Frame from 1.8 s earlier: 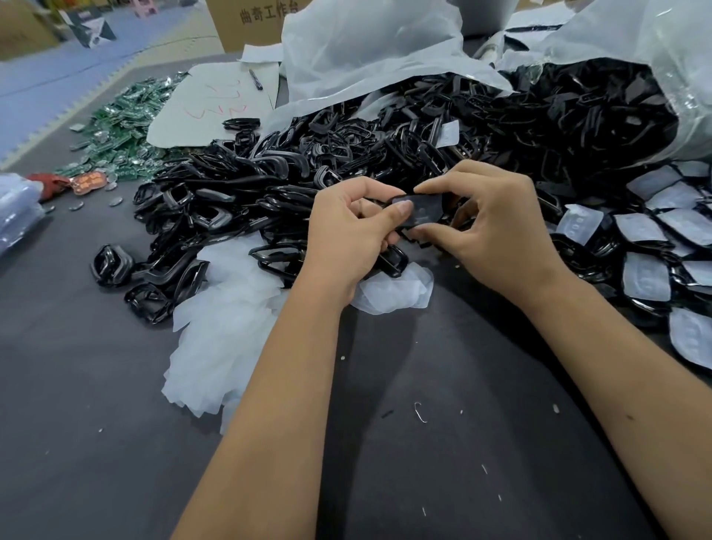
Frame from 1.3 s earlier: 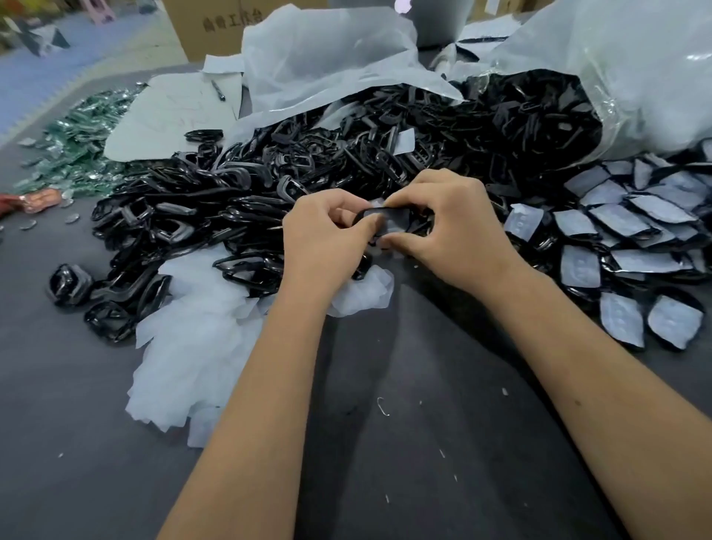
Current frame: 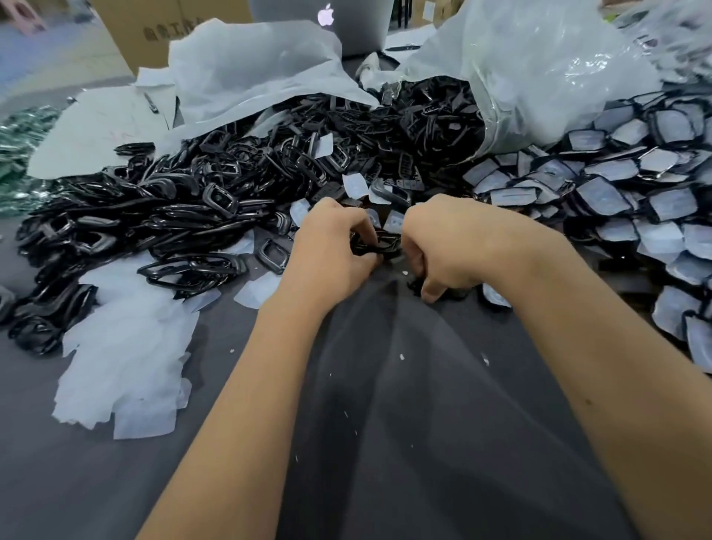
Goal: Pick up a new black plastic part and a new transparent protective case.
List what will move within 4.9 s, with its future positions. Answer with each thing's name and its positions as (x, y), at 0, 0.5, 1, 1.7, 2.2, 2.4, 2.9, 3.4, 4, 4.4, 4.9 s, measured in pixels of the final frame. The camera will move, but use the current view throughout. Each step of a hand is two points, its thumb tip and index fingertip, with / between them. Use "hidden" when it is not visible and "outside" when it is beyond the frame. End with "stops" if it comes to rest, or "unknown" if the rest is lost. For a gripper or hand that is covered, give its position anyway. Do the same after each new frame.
black plastic shell frame: (376, 242) (297, 214) (264, 222) (273, 209) (285, 216) (283, 216) (289, 214) (278, 223) (276, 212) (281, 216) (282, 211)
black plastic button insert: (418, 286) (358, 192) (292, 209) (297, 199) (294, 213) (294, 212) (304, 174) (300, 177) (284, 210) stops
left hand: (374, 257)/(374, 246) (296, 198)/(280, 219) (279, 204)/(259, 217) (263, 218)/(264, 207) (261, 221)/(276, 204) (257, 221)/(274, 204) (295, 240)/(294, 185) (261, 208)/(276, 201) (261, 217)/(266, 205) (265, 225)/(281, 215) (278, 221)/(272, 215)
right hand: (419, 302)/(422, 268) (358, 199)/(368, 200) (290, 226)/(292, 193) (308, 194)/(313, 194) (305, 197)/(310, 205) (305, 195)/(311, 204) (322, 173)/(320, 184) (315, 183)/(313, 187) (296, 202)/(298, 202) (300, 203)/(299, 205) (291, 203)/(307, 205)

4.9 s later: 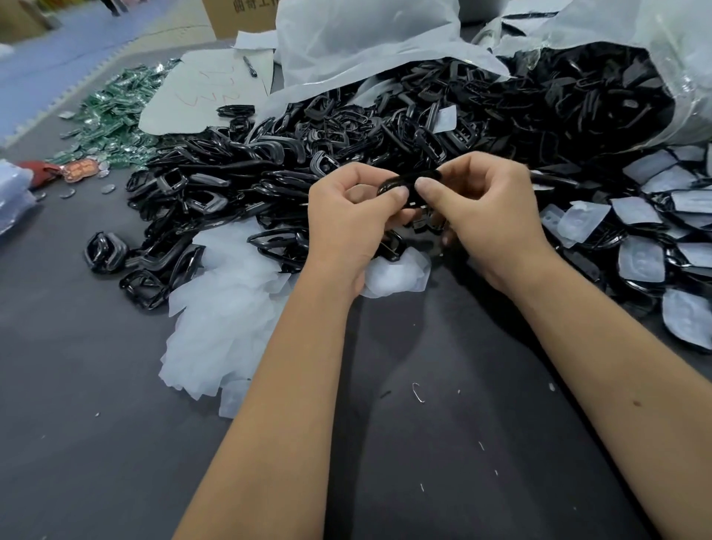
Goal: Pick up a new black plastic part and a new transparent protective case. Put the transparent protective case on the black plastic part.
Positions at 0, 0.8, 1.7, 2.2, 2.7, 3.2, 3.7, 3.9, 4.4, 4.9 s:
black plastic shell frame: (405, 189) (353, 179) (382, 186) (382, 189) (395, 189) (404, 197) (410, 193) stops
black plastic button insert: (409, 189) (357, 177) (387, 184) (388, 187) (399, 188) hidden hidden hidden hidden hidden
translucent protective cover: hidden (375, 274) (401, 224) (428, 178) (432, 163) (409, 199) (413, 194) stops
left hand: (398, 200)/(396, 193) (354, 194)/(340, 181) (378, 202)/(376, 179) (383, 201)/(388, 179) (394, 202)/(401, 177) (378, 210)/(413, 176) (392, 212)/(417, 179) (404, 201)/(416, 178) (406, 200)/(414, 181) (405, 193)/(415, 179)
right hand: (417, 181)/(434, 185) (369, 286)/(383, 262) (401, 200)/(417, 214) (424, 187)/(447, 176) (440, 168)/(434, 156) (423, 179)/(433, 189) (432, 171)/(444, 189) stops

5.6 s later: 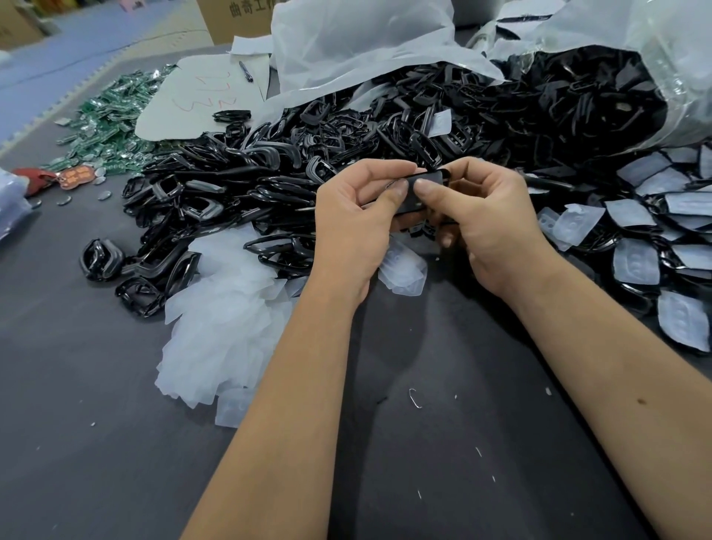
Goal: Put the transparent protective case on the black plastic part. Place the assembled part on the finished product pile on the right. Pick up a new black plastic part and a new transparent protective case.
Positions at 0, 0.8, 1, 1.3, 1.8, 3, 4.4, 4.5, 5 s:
black plastic shell frame: (414, 190) (404, 205) (396, 201) (382, 196) (396, 172) (496, 167) hidden hidden hidden
translucent protective cover: (417, 190) (407, 203) (399, 200) (382, 192) hidden hidden hidden hidden hidden
black plastic shell frame: hidden hidden hidden hidden hidden hidden (461, 188) (431, 194) (385, 192)
black plastic button insert: hidden hidden hidden hidden hidden (550, 272) (558, 273) (522, 247) (414, 220)
left hand: (398, 194)/(411, 179) (392, 205)/(397, 193) (383, 197)/(386, 188) (369, 181)/(380, 184) (385, 174)/(393, 178) (485, 186)/(492, 179) (442, 209)/(454, 219) (423, 201)/(433, 209) (366, 204)/(377, 183)
right hand: (417, 185)/(430, 188) (426, 192)/(426, 190) (418, 185)/(402, 184) (401, 190)/(396, 184) (422, 176)/(404, 176) (568, 176)/(501, 156) (535, 260)/(545, 262) (509, 233)/(523, 240) (421, 196)/(428, 205)

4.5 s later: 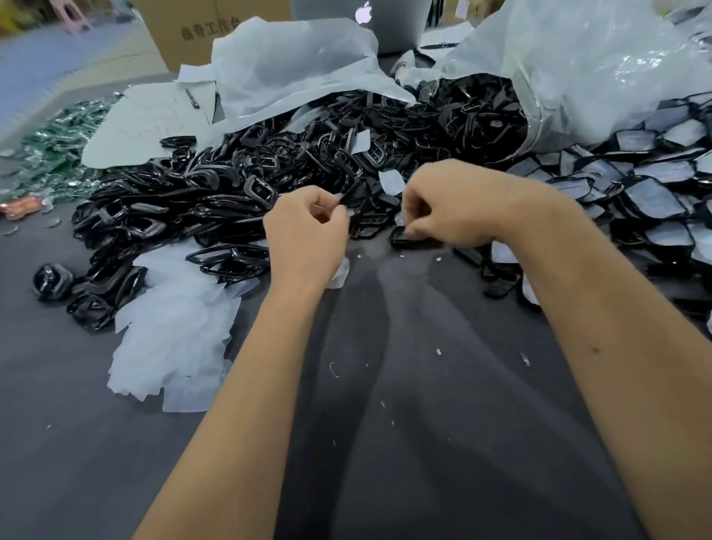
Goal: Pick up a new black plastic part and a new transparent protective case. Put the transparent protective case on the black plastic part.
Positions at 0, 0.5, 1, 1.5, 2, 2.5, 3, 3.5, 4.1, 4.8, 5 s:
black plastic shell frame: (343, 203) (305, 203) (310, 202) (311, 215) (313, 214) (327, 207) (323, 208) (315, 210) (255, 194) (300, 194) (311, 196)
black plastic button insert: (416, 241) (328, 225) (326, 205) (327, 203) (316, 212) (328, 205) (324, 207) (316, 210) (258, 191) (303, 191) hidden
translucent protective cover: hidden hidden hidden hidden hidden hidden hidden hidden (299, 245) (328, 208) (328, 203)
left hand: (337, 209)/(346, 215) (290, 214)/(297, 196) (298, 213)/(305, 193) (296, 219)/(305, 196) (287, 220)/(308, 197) (315, 213)/(315, 199) (319, 216)/(315, 201) (309, 214)/(311, 192) (251, 196)/(243, 176) (297, 199)/(294, 181) (305, 205)/(300, 186)
right hand: (409, 230)/(419, 235) (335, 204)/(340, 211) (332, 203)/(337, 207) (345, 200)/(329, 194) (331, 206)/(326, 200) (330, 203)/(352, 197) (328, 207)/(338, 209) (331, 206)/(330, 210) (297, 248)/(310, 243) (340, 184)/(337, 198) (335, 198)/(340, 182)

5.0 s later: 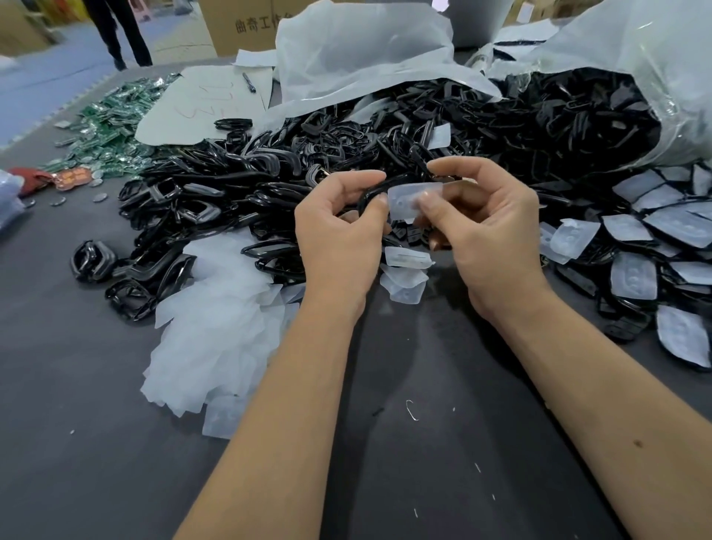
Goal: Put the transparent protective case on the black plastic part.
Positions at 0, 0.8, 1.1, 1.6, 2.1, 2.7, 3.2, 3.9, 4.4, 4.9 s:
black plastic shell frame: (392, 191) (403, 206) (403, 206) (408, 206) (410, 207) (419, 208) (419, 210) (410, 208) stops
left hand: (381, 201)/(380, 179) (377, 215)/(408, 185) (393, 212)/(410, 183) (399, 207)/(411, 185) (394, 214)/(408, 188) (407, 214)/(418, 186) (408, 209)/(419, 190) (390, 206)/(404, 190) (404, 213)/(407, 193) (395, 210)/(407, 190)
right hand: (422, 196)/(430, 178) (422, 192)/(431, 199) (426, 189)/(435, 197) (427, 189)/(437, 197) (421, 195)/(448, 193) (426, 205)/(430, 194) (420, 200)/(432, 202) (441, 197)/(419, 193) (423, 204)/(422, 197) (426, 200)/(434, 190)

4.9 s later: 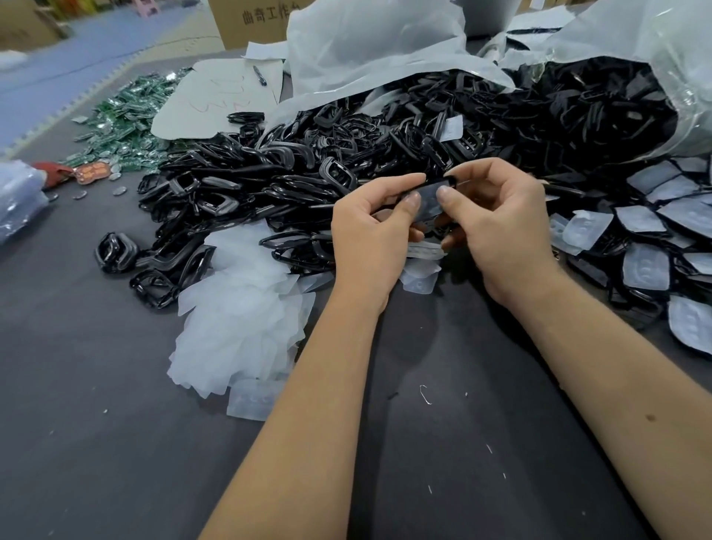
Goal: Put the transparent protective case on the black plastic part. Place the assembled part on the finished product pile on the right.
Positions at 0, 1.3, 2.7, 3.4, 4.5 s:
black plastic shell frame: (425, 200) (426, 206) (394, 205) (408, 187) (408, 183)
translucent protective cover: (427, 202) (427, 207) (395, 200) hidden hidden
left hand: (408, 202)/(420, 182) (417, 212)/(422, 194) (379, 206)/(394, 192) (392, 179)/(407, 194) (388, 179)/(401, 184)
right hand: (439, 192)/(447, 182) (437, 198)/(443, 193) (422, 216)/(403, 197) (430, 198)/(417, 183) (421, 206)/(423, 189)

